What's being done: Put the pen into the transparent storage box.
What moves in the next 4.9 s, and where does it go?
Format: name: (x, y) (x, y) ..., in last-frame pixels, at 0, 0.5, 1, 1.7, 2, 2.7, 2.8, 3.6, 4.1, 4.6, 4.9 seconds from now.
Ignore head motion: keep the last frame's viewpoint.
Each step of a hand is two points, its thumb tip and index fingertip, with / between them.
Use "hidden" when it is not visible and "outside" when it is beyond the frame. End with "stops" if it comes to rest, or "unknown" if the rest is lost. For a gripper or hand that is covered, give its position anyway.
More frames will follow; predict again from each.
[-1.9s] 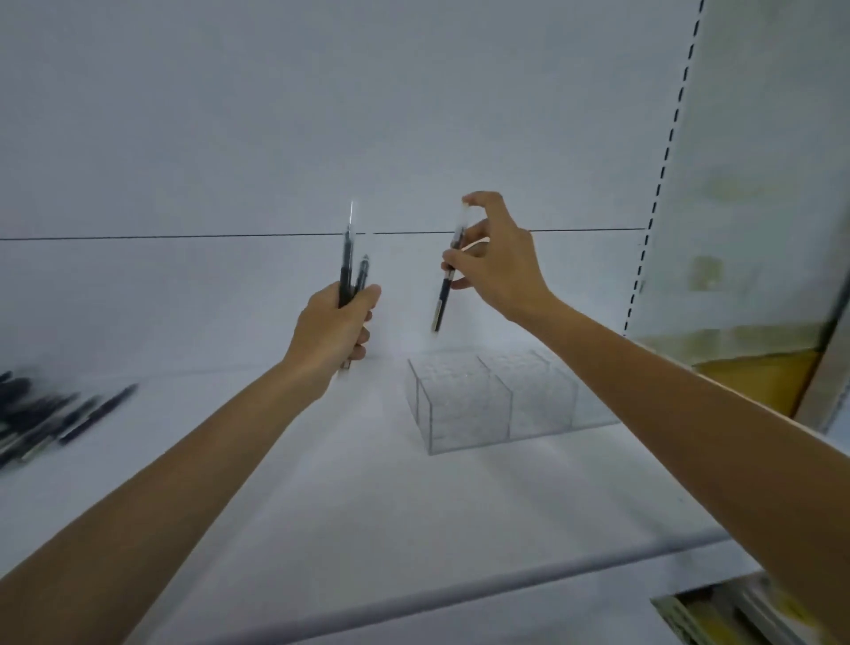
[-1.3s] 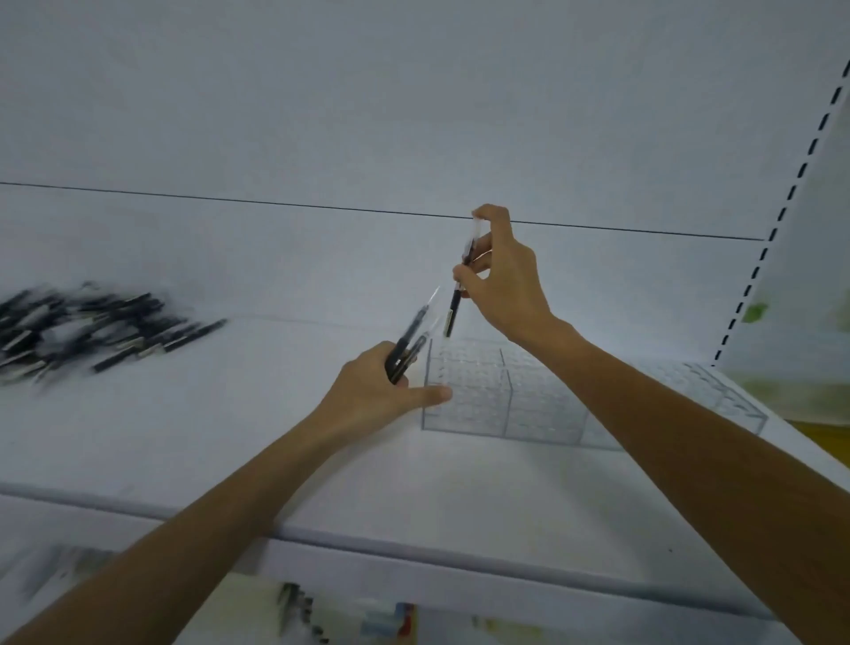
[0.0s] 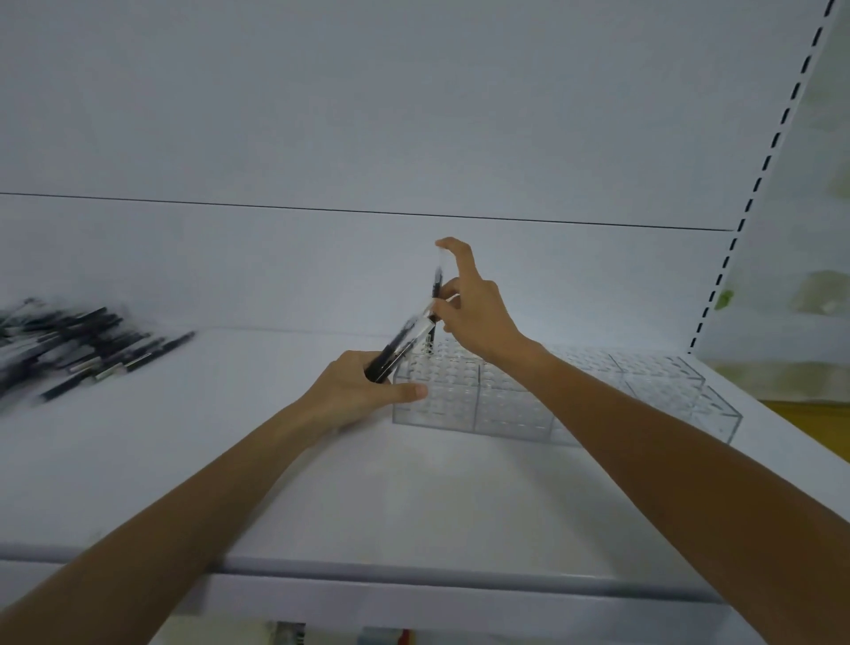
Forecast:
black pen with clear cap: (436, 306) (427, 320) (417, 325) stops
black pen with clear cap: (390, 348) (392, 349) (389, 341) (369, 332) (414, 279) (460, 267) (455, 272) (433, 325) stops
black pen with clear cap: (402, 351) (403, 353) (400, 353) (381, 347) (430, 292) (356, 330) (363, 332) (431, 269) (460, 282) (448, 312) (449, 325)
left hand: (429, 385)/(381, 386) (430, 389)/(378, 385) (433, 389)/(393, 389) (413, 354)/(398, 358) (419, 298)/(440, 318) (338, 335)/(347, 365) (339, 339)/(351, 370) (420, 306)/(436, 313) (447, 458)/(449, 443) stops
right hand: (433, 299)/(435, 239) (428, 313)/(413, 256) (641, 335)/(658, 350) (633, 331)/(648, 332) (443, 275)/(447, 262) (471, 239)/(478, 202) (465, 244)/(472, 207) (426, 267)/(443, 235) (463, 267)/(467, 207) (452, 299)/(444, 248) (451, 316)/(444, 263)

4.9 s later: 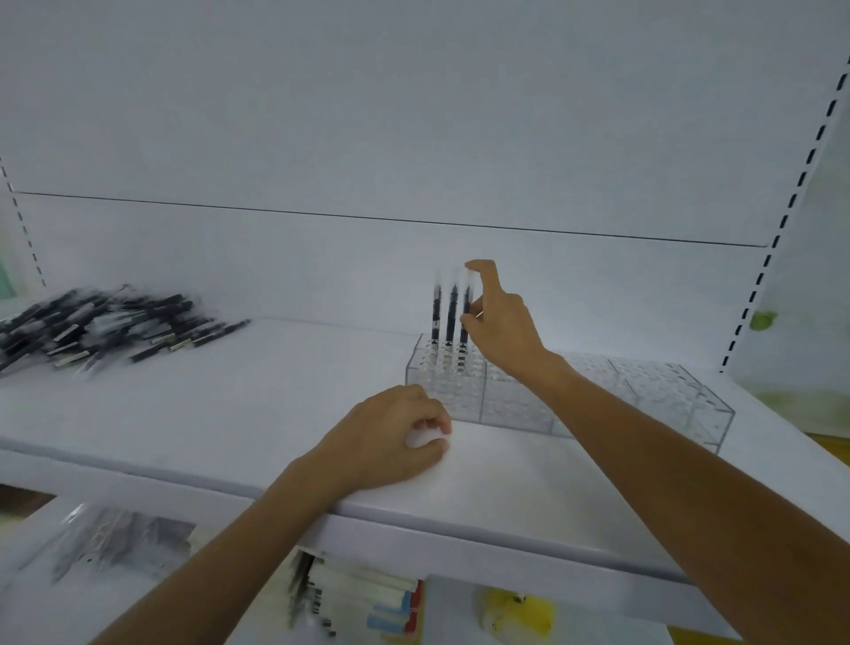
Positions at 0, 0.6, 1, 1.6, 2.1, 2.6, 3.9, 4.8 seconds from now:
black pen with clear cap: hidden hidden hidden hidden (29, 301) (18, 292) (577, 425) (477, 281)
black pen with clear cap: hidden hidden hidden hidden hidden outside (471, 417) (404, 318)
black pen with clear cap: hidden hidden hidden hidden hidden outside (451, 413) (422, 312)
left hand: (449, 437)/(453, 425) (257, 394)/(271, 390) outside outside (16, 322)/outside outside (458, 416)/(468, 436) (418, 315)/(420, 340)
right hand: (468, 313)/(464, 265) (302, 274)/(292, 221) (40, 346)/(57, 323) (50, 285)/(51, 276) (68, 290)/(54, 281) (66, 263)/(51, 264) (588, 390)/(655, 322) (480, 261)/(486, 215)

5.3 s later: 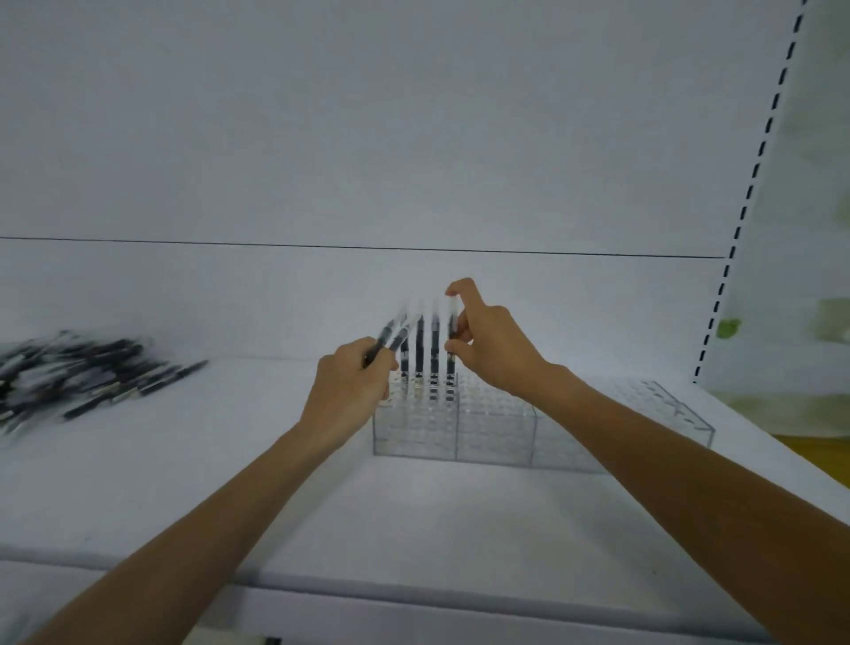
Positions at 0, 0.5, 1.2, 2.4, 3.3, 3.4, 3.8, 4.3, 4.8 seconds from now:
black pen with clear cap: (379, 344) (434, 318) (473, 328) (467, 350) stops
black pen with clear cap: (396, 340) (393, 349) (389, 361) (395, 373) (513, 290) (509, 292) (482, 349) (481, 357) (481, 357)
left hand: (383, 348)/(396, 366) (444, 313)/(454, 330) (389, 372)/(401, 395) (396, 383)/(405, 407) (502, 488)/(510, 461) (500, 485)/(510, 465) (498, 484)/(508, 463) (396, 408)/(404, 378) outside
right hand: (448, 337)/(445, 295) (443, 300)/(448, 268) (467, 302)/(478, 263) (463, 335)/(464, 297) (524, 260)/(536, 209) (517, 267)/(524, 218) (483, 336)/(477, 295) (466, 292)/(473, 239) (17, 356)/(29, 320)

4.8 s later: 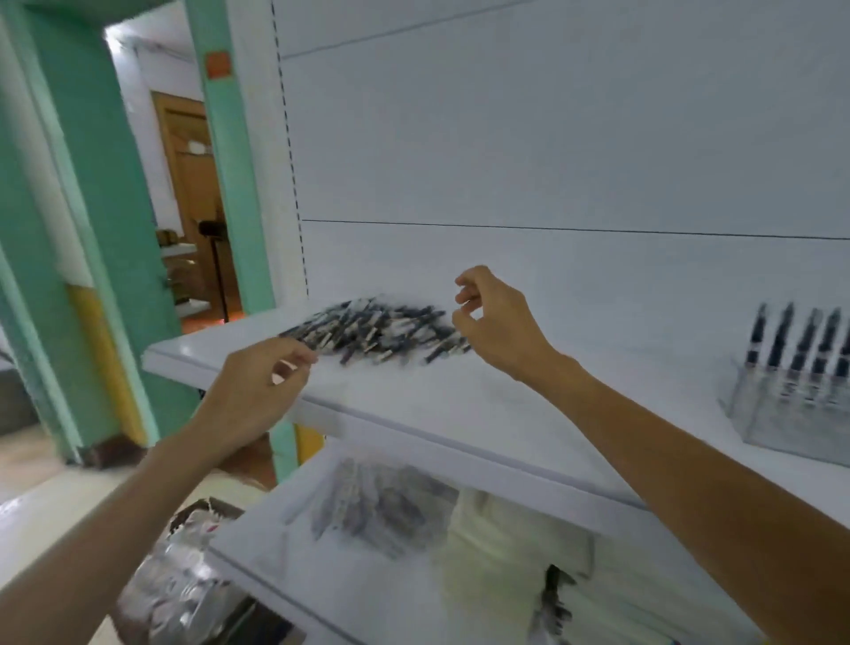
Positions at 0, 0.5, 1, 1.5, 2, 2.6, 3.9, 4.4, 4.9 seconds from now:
black pen with clear cap: hidden hidden hidden (336, 319) (343, 306) (349, 300) outside outside outside
black pen with clear cap: hidden hidden hidden hidden (290, 327) (266, 304) outside (825, 317) outside
black pen with clear cap: hidden hidden hidden hidden (281, 345) (264, 314) (798, 545) (771, 388) (794, 417)
left hand: (304, 365)/(318, 361) (248, 367)/(258, 363) (301, 334)/(294, 334) (315, 341)/(294, 326) (315, 335)/(280, 322) (284, 287)/(279, 295) outside (830, 308)/(832, 327) outside
right hand: (455, 310)/(455, 284) (343, 342)/(341, 336) (342, 301)/(342, 296) (340, 302)/(348, 298) (345, 280)/(356, 274) (357, 270)/(360, 258) outside outside outside

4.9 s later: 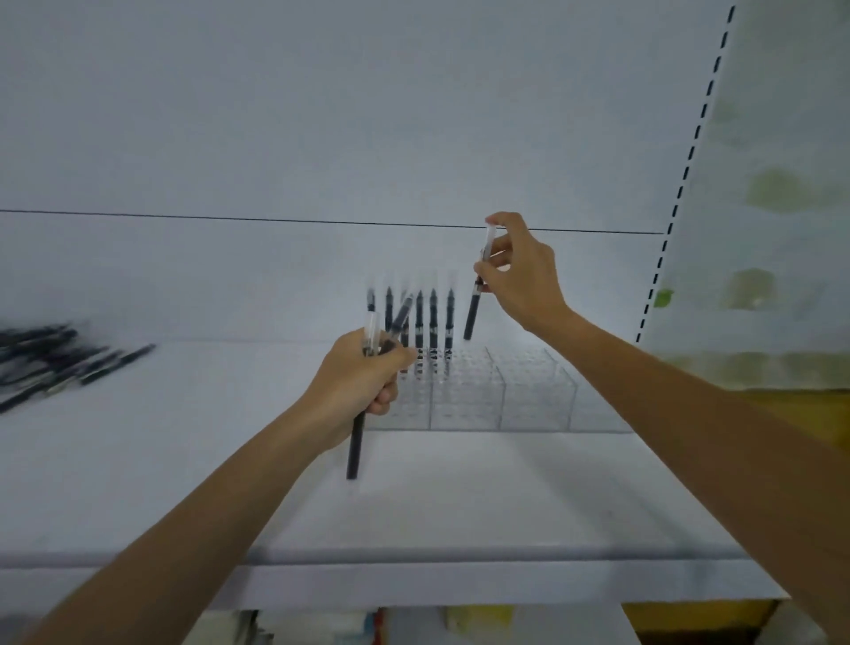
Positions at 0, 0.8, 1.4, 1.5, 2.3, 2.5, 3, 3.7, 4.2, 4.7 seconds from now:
black pen with clear cap: (478, 286) (467, 328) stops
black pen with clear cap: (396, 330) (426, 325) (509, 268) (504, 277) (481, 328) stops
black pen with clear cap: (361, 403) (393, 405) (411, 399) (405, 397) (417, 392) (433, 379) (534, 274) (506, 303) (496, 327) (496, 327)
left hand: (414, 347)/(397, 357) (437, 324)/(449, 340) (442, 335)/(439, 357) (420, 344)/(430, 355) (437, 343)/(458, 362) (451, 325)/(476, 342) (510, 418)/(520, 425) (517, 441)/(517, 429) (502, 441)/(503, 430) outside
right hand: (484, 260)/(488, 219) (472, 272)/(475, 243) (519, 245)/(536, 196) (511, 256)/(522, 208) (490, 301)/(488, 260) (486, 279)/(481, 278) (558, 221)/(556, 215) (519, 259)/(512, 246) (504, 291)/(499, 254) (91, 337)/(69, 272)

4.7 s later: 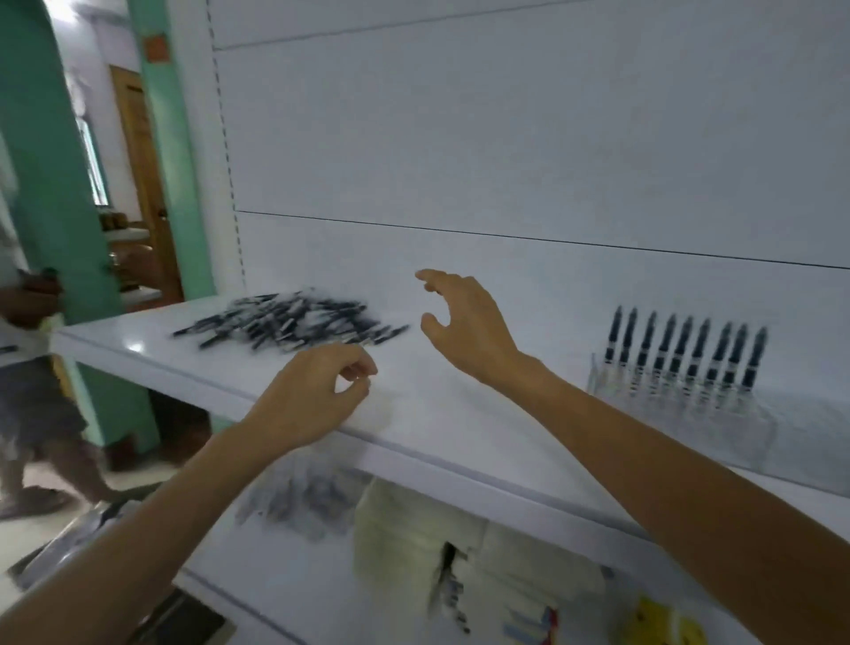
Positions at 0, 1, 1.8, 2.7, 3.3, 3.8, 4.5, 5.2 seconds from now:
black pen with clear cap: hidden hidden (222, 320) (246, 280) (496, 379) (824, 522) (797, 320) (781, 363)
small bunch of black pens: hidden hidden (198, 320) (199, 295) (384, 369) (573, 442) (653, 360) (699, 405)
left hand: (369, 378)/(376, 376) (169, 328)/(183, 322) (199, 323)/(202, 319) (198, 292)/(192, 298) (411, 356)/(398, 375) (630, 426)/(614, 450) (696, 340)/(675, 364) (729, 385)/(727, 403)
right hand: (426, 309)/(420, 265) (245, 294)/(246, 284) (227, 305)/(238, 299) (269, 256)/(264, 261) (511, 340)/(527, 321) outside (808, 300)/outside (766, 352)/(774, 306)

